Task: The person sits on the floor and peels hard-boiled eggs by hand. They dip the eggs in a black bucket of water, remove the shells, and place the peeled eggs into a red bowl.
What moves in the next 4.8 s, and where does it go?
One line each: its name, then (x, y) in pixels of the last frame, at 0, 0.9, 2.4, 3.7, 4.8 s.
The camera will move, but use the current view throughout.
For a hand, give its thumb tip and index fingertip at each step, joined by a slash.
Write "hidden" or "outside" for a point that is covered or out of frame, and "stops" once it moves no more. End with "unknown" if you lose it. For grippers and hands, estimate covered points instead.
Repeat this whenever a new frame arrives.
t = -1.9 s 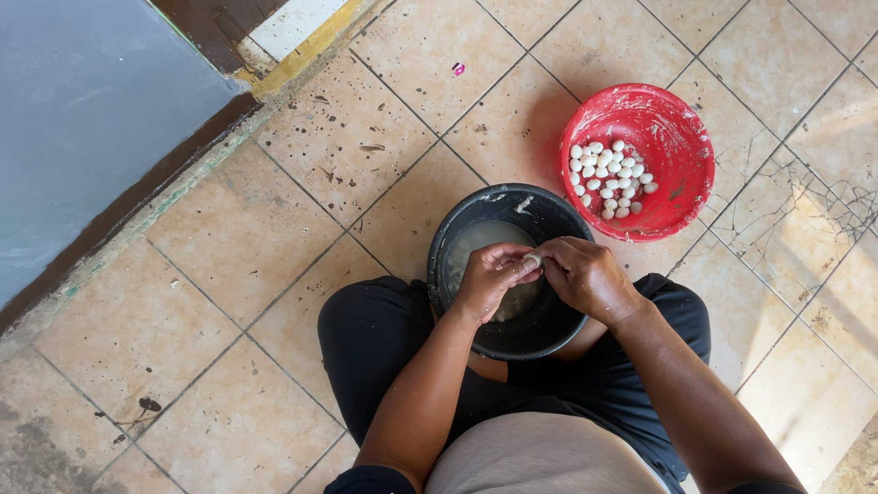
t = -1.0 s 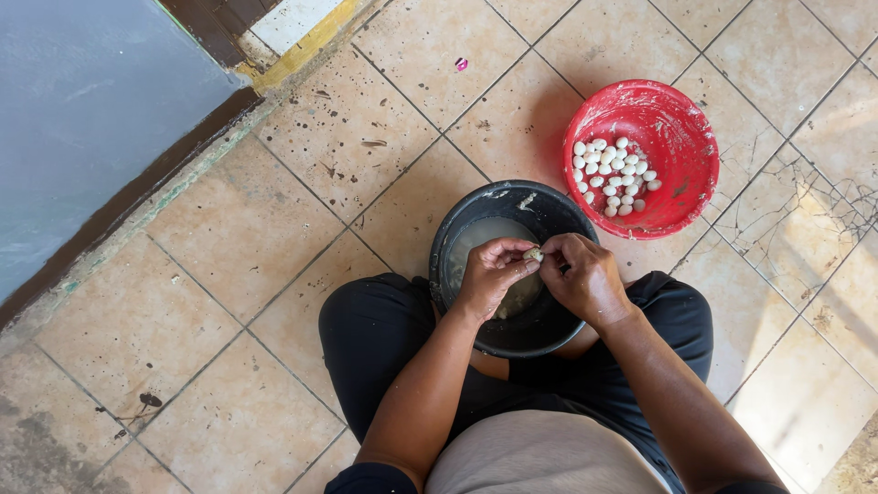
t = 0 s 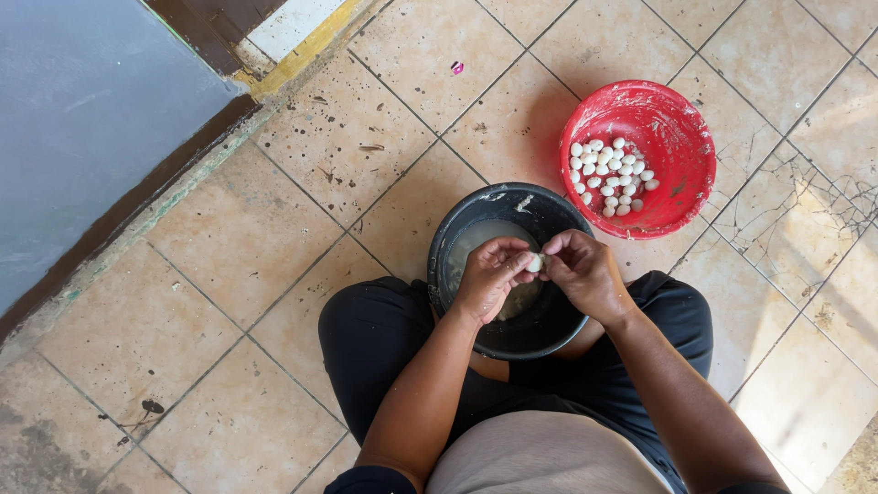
left hand: (524, 256)/(529, 247) (523, 256)/(523, 240) (528, 260)/(528, 231) (530, 268)/(523, 221) (474, 239)/(475, 226)
right hand: (546, 256)/(546, 252) (535, 262)/(537, 247) (539, 264)/(539, 251) (553, 248)/(544, 243) (508, 293)/(504, 295)

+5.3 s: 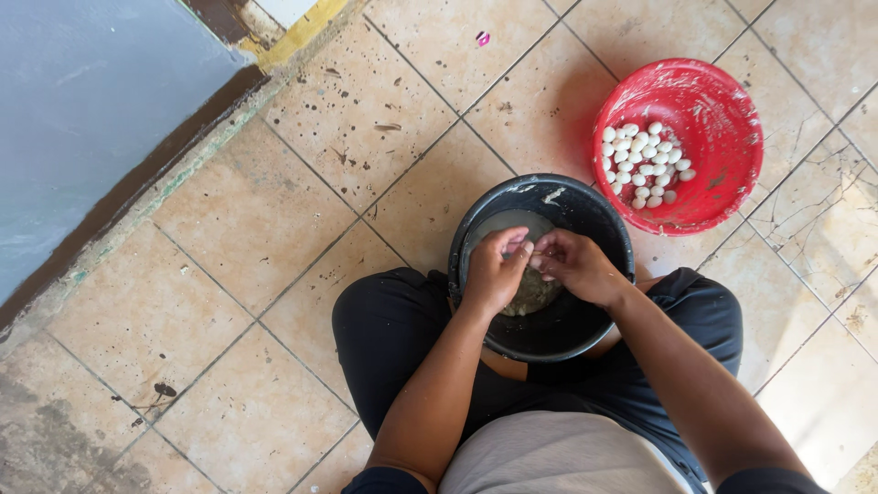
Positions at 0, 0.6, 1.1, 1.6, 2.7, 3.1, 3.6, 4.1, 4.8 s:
left hand: (533, 245)/(528, 229) (538, 255)/(535, 250) (541, 268)/(540, 255) (540, 265)/(542, 252) (534, 257)/(538, 243) (541, 262)/(546, 253) (522, 252)/(512, 236) (513, 245)/(502, 228) (494, 279)/(486, 267)
right hand: (537, 259)/(536, 254) (549, 268)/(547, 258) (547, 265)/(554, 261) (559, 257)/(567, 256) (568, 264)/(566, 256) (558, 262)/(560, 253) (552, 268)/(545, 262) (527, 256)/(525, 247) (528, 302)/(515, 298)

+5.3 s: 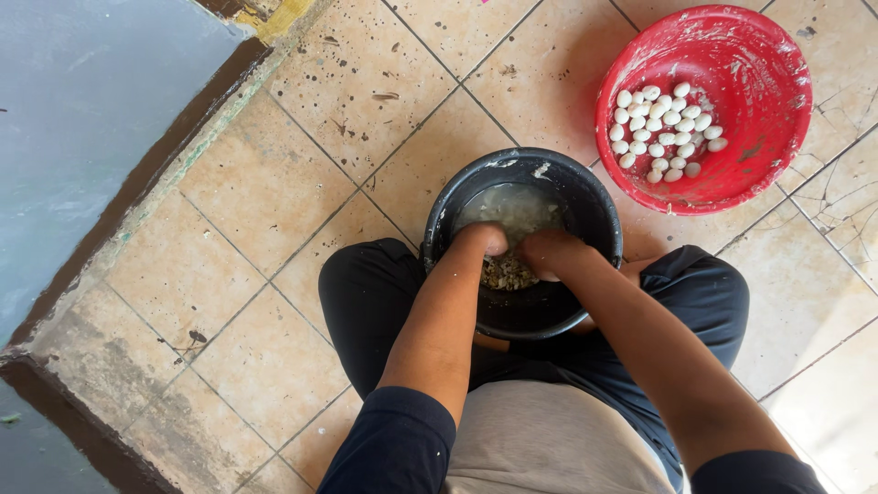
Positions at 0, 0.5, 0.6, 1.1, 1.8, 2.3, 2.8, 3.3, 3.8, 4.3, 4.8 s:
small quail egg: hidden hidden (539, 284) (574, 233) (570, 218) (560, 206) (568, 221) (563, 214) (564, 206) (535, 211) (539, 197)
handful of speckled quail eggs: hidden hidden hidden hidden (513, 247) (511, 226) (513, 226) (514, 226) (516, 226) (513, 221) (520, 230)
left hand: (500, 248)/(498, 239) (502, 259)/(502, 252) (503, 249)/(503, 240) (502, 251)/(499, 243) (537, 234)/(534, 245) (520, 200)/(523, 202) (509, 207)/(517, 203) (516, 203)/(522, 201) (531, 212)/(540, 205) (533, 215)/(540, 201) (532, 197)/(544, 189)
right hand: (540, 267)/(532, 265) (533, 290)/(523, 285) (542, 292)/(531, 281) (589, 236)/(560, 227) (583, 224)/(557, 213) (564, 216)/(551, 203) (575, 220)/(564, 206) (567, 217)/(555, 204) (571, 211)/(565, 203) (571, 212)/(565, 197) (523, 233)/(523, 221)

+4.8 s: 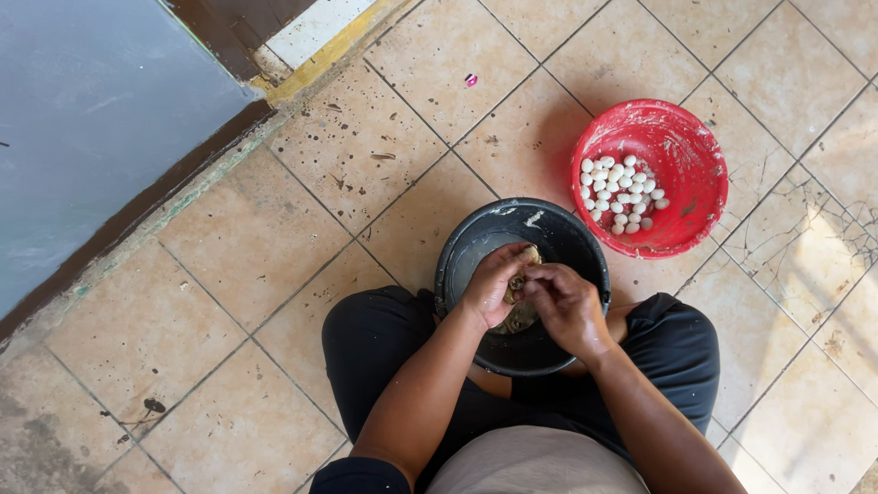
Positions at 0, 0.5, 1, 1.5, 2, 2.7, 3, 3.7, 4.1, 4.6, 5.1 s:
small quail egg: (530, 255) (533, 263) (543, 260) (539, 261) (545, 265) (533, 258) stops
handful of speckled quail eggs: (514, 285) (520, 293) stops
left hand: (525, 255)/(531, 249) (536, 268)/(541, 258) (536, 268)/(545, 257) (544, 273)/(544, 257) (544, 274)/(554, 261) (535, 265)/(537, 255) (536, 263)/(540, 252) (544, 266)/(544, 253) (541, 264)/(546, 257) (537, 263)/(542, 251) (539, 260)/(544, 258)
right hand: (529, 283)/(529, 273) (546, 265)/(551, 257) (555, 266)/(555, 261) (552, 265)/(552, 254) (560, 259)/(558, 255) (551, 269)/(553, 258) (550, 264)/(550, 253) (553, 262)/(555, 254) (554, 261)/(561, 257) (554, 268)/(556, 259) (552, 258)/(556, 252)

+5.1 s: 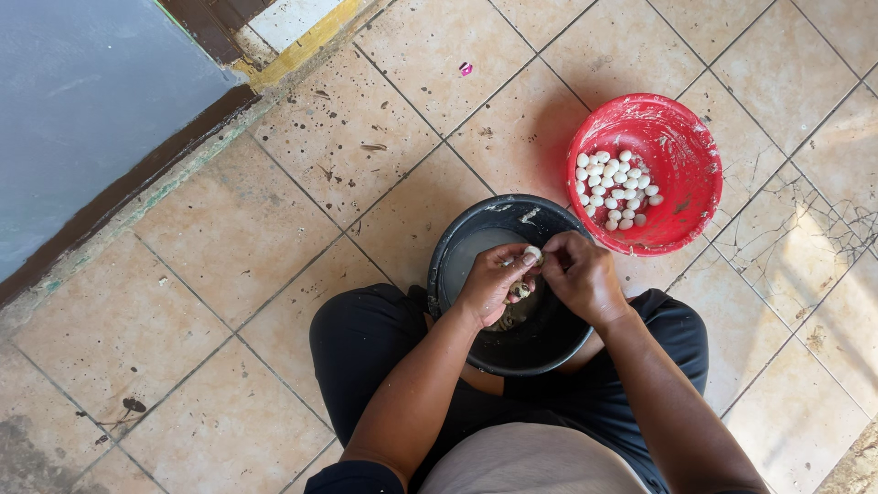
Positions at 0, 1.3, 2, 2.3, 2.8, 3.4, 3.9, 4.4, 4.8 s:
handful of speckled quail eggs: (520, 288) (525, 285) (524, 285) (522, 271) (526, 290) (520, 287) (500, 279) (511, 295) (519, 285)
left hand: (533, 256)/(538, 254) (540, 255)/(547, 243) (537, 255)/(547, 242) (547, 271)/(548, 246) (544, 265)/(549, 256) (533, 267)/(541, 248) (500, 249)/(509, 249) (504, 260)/(514, 269) (522, 281)/(520, 260)
right hand: (546, 254)/(550, 248) (552, 247)/(552, 241) (568, 238)/(567, 234) (556, 260)/(554, 253) (553, 266)/(544, 251) (569, 240)/(565, 240) (603, 247)/(602, 240) (527, 296)/(525, 275) (532, 274)/(522, 272)

